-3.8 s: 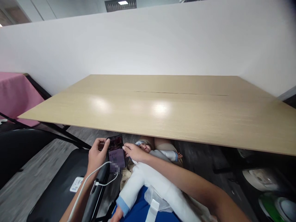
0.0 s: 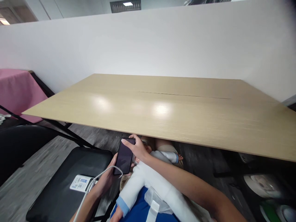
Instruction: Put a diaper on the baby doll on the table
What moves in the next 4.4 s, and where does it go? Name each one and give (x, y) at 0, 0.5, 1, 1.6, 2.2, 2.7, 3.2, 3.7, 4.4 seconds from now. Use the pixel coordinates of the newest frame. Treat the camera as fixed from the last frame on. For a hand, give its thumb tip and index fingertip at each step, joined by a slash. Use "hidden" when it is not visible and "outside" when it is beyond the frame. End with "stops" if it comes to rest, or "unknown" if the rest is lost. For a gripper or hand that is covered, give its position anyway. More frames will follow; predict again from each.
black smartphone with white cable: (124, 157) (119, 152) (117, 150) (118, 146) stops
right hand: (122, 141)/(128, 139) (117, 156)/(124, 145) (117, 165)/(120, 147) (117, 164)/(120, 145) (119, 158)/(121, 145) (120, 155)/(121, 145) (121, 152)/(121, 144) (119, 158)/(121, 145) (120, 153)/(121, 145)

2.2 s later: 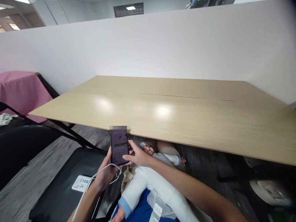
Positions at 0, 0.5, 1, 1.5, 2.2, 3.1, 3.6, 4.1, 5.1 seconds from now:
left hand: (113, 149)/(118, 141) (119, 153)/(119, 142) (117, 149)/(118, 141) (119, 154)/(119, 142) (117, 151)/(120, 142) (118, 151)/(119, 142) (122, 153)/(120, 142) (115, 151)/(119, 143) (115, 153)/(117, 143)
right hand: (121, 159)/(123, 146) (122, 156)/(124, 146) (123, 153)/(123, 145) (121, 159)/(123, 146) (123, 154)/(123, 146) (123, 151)/(123, 146) (123, 153)/(123, 146) (123, 154)/(123, 148) (122, 155)/(124, 147)

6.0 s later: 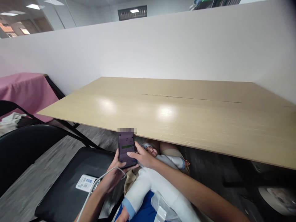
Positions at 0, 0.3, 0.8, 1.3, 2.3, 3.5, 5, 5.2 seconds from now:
left hand: (126, 161)/(123, 143) (126, 162)/(124, 143) (126, 161)/(123, 143) (124, 155)/(123, 143) (129, 165)/(122, 144) (126, 166)/(122, 145) stops
right hand: (127, 154)/(126, 146) (126, 158)/(127, 146) (127, 156)/(127, 146) (128, 155)/(126, 147) (131, 160)/(125, 148) (131, 158)/(126, 148) (129, 156)/(125, 148) (129, 156)/(125, 148)

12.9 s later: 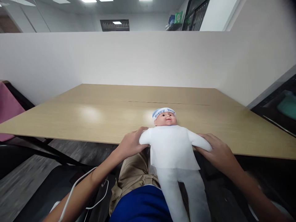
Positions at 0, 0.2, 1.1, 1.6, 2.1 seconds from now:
baby doll in white clothes: (173, 159) (172, 156) (159, 117) (156, 104) (155, 101)
left hand: (148, 144)/(149, 130) (146, 142)/(145, 129) (142, 111)/(136, 109) (142, 100)/(136, 97) (140, 99)/(136, 96)
right hand: (197, 144)/(195, 138) (194, 143)/(196, 138) (174, 113)/(176, 110) (170, 101)/(171, 98) (168, 100)/(170, 96)

